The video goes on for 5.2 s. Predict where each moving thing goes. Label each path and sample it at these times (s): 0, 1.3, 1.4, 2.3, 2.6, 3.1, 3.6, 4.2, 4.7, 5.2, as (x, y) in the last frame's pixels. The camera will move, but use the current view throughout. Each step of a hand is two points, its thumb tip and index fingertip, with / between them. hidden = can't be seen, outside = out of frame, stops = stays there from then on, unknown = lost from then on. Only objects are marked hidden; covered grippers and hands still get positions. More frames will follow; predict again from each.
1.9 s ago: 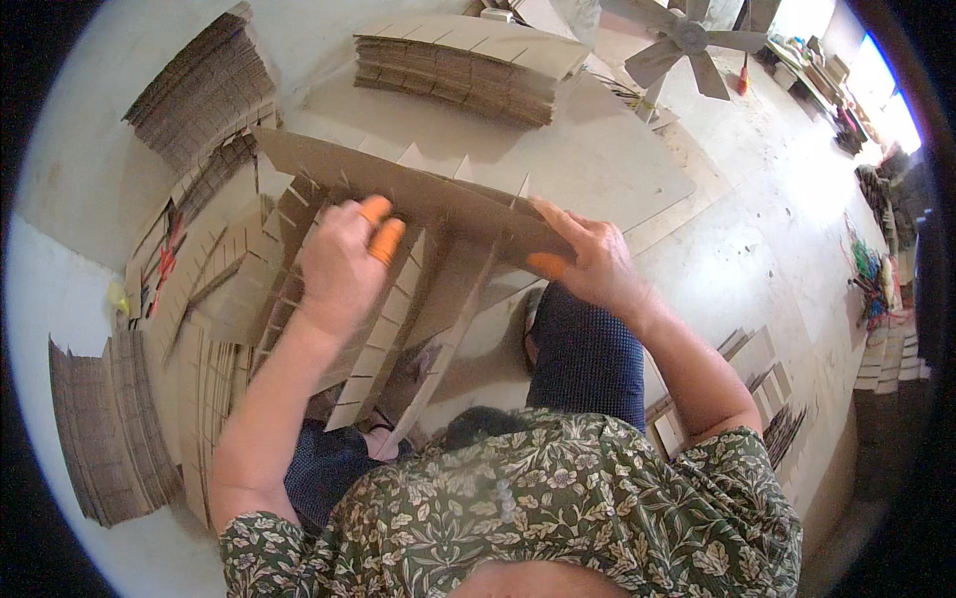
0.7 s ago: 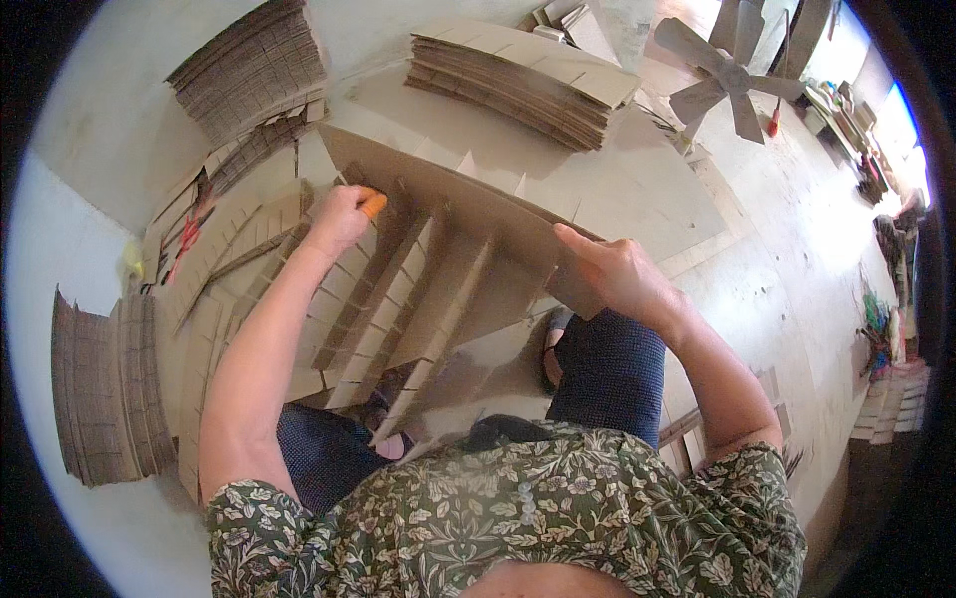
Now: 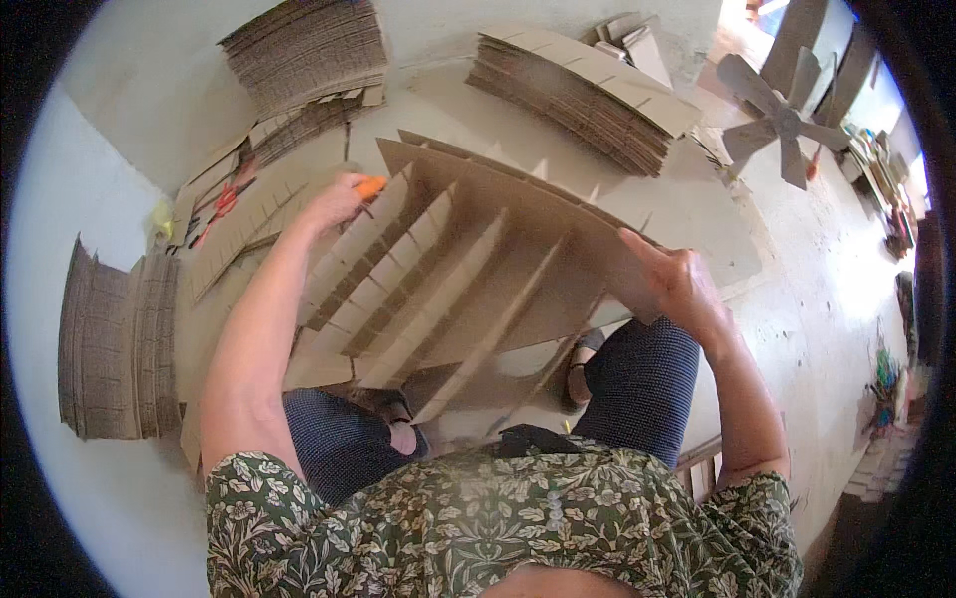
cardboard divider grid: (448, 262) (472, 238) (484, 249) (484, 249) (484, 249) (484, 249) (484, 249) (475, 224) (478, 222) (487, 242)
slotted cardboard strip: (508, 209) (538, 185) (538, 163) stops
slotted cardboard strip: hidden (229, 361) (234, 336) (555, 157) (544, 197) (524, 202) (520, 213) (528, 186) (528, 183) (521, 169)
slotted cardboard strip: hidden hidden hidden (236, 360) (236, 360) (236, 360) (236, 360) (226, 371) (236, 348) (259, 303)
left hand: (379, 185)/(378, 191) (255, 292)/(249, 288) (261, 275)/(255, 269) (334, 232)/(323, 219) (317, 257)/(312, 254) (323, 273)/(314, 253) (325, 312)/(323, 293) (267, 317)/(232, 305) (284, 301)/(276, 293) (288, 273)/(281, 256)
right hand: (650, 279)/(625, 233) (635, 240)/(631, 211) (597, 249)/(584, 230) (678, 254)/(670, 241) (656, 259)/(650, 250) (640, 261)/(640, 226) (633, 279)/(617, 249) (652, 253)/(642, 227) (654, 259)/(647, 233) (569, 270)/(554, 258)

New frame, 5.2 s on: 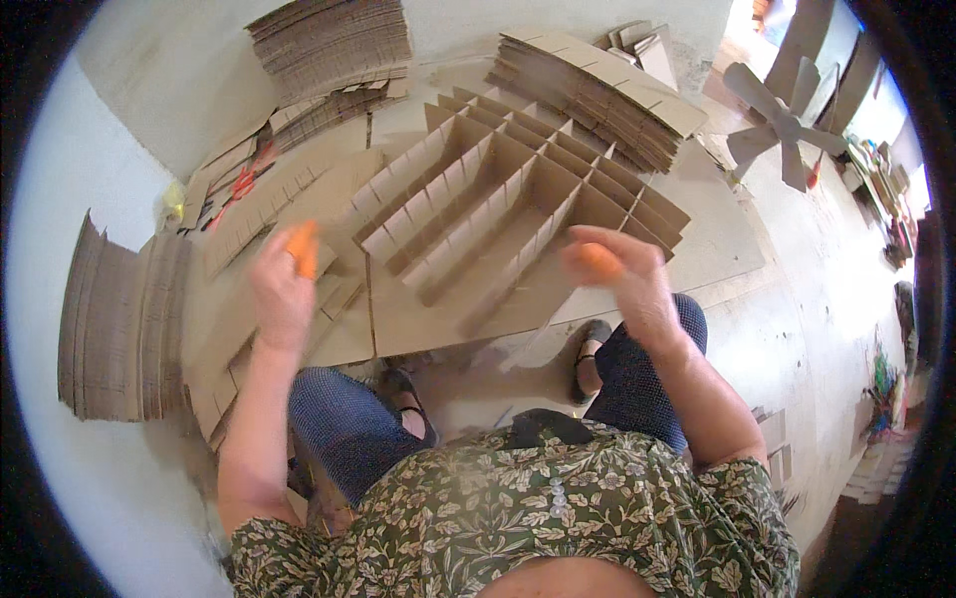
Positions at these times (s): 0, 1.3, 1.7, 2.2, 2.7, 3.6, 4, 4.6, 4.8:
cardboard divider grid: (500, 202) (500, 202) (500, 202) (500, 202) (507, 206) (508, 196) (500, 198) (525, 217) (525, 217)
slotted cardboard strip: (284, 269) (553, 151) (552, 162) (539, 178) (525, 173) (532, 175) (536, 168) stops
slotted cardboard strip: hidden (265, 313) (265, 313) (265, 313) (263, 315) (259, 317) (257, 321) (412, 277) (486, 194)
left hand: (311, 246)/(305, 228) (394, 340)/(397, 324) (395, 338)/(399, 323) (342, 305)/(344, 290) (438, 141)/(435, 127) (310, 298)/(293, 274) (303, 292)/(294, 275) (422, 325)/(435, 291) (436, 326)/(436, 295)
right hand: (587, 247)/(572, 238) (660, 238)/(658, 224) (655, 239)/(656, 229) (651, 251)/(664, 217) (576, 194)/(558, 158) (572, 182)/(552, 164) (560, 236)/(545, 217) (535, 244)/(507, 253) (640, 228)/(627, 214)

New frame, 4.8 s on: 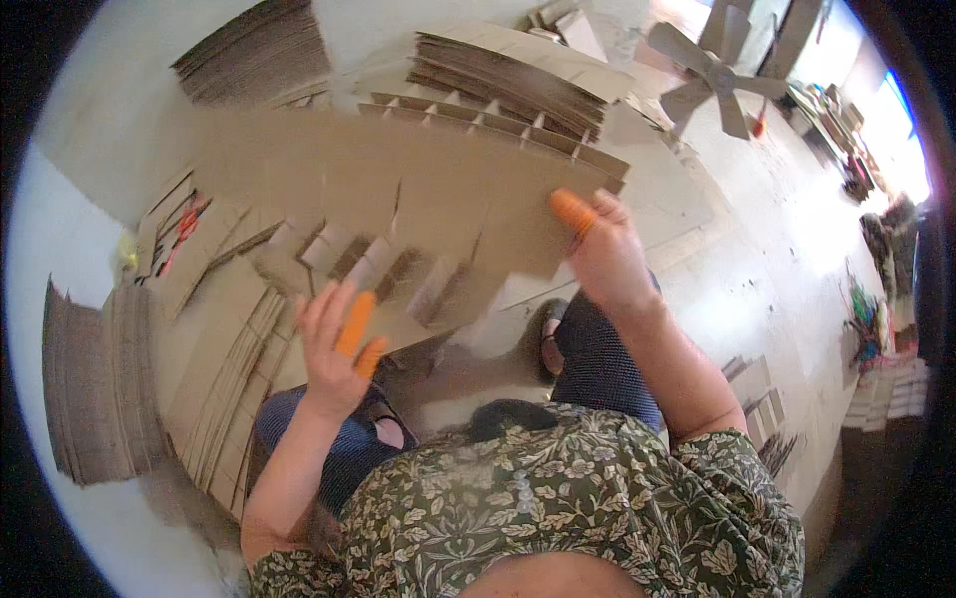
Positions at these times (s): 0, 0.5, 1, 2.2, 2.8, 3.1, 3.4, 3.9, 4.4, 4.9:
cardboard divider grid: (463, 132) (463, 132) (463, 132) (443, 193) stops
slotted cardboard strip: (391, 194) (477, 150) (463, 179) (458, 183) (448, 168) stops
slotted cardboard strip: (206, 359) (206, 359) (206, 359) (206, 359) (189, 357) (324, 305) (419, 151) (466, 144) (458, 158) (458, 161)
left hand: (377, 332)/(370, 302) (364, 353)/(365, 340) (367, 351)/(367, 338) (287, 321)/(266, 302) (256, 312)/(252, 299) (405, 344)/(398, 314) (384, 347)/(372, 326) (385, 353)/(383, 338) stops
right hand: (561, 201)/(545, 189) (609, 220)/(604, 205) (588, 226)/(585, 215) (599, 223)/(582, 198) (569, 217)/(569, 188) (456, 270)/(436, 275) (604, 206)/(591, 196) (610, 226)/(610, 215) (604, 228)/(602, 218) (600, 230)/(599, 218)

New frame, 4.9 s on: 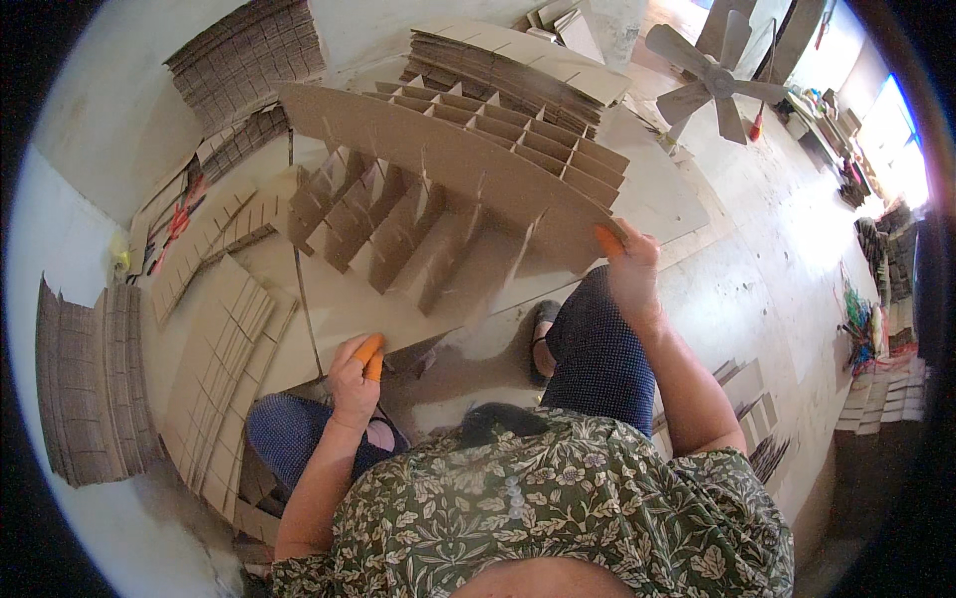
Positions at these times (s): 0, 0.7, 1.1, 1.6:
slotted cardboard strip: (451, 161) (447, 183) (428, 192) (429, 194)
left hand: (379, 354)/(376, 338) (349, 339)/(351, 325) (263, 337)/(230, 315) (262, 338)/(248, 327)
right hand: (596, 234)/(595, 221) (585, 241)/(584, 234) (576, 248)/(576, 225) (577, 243)/(581, 222)

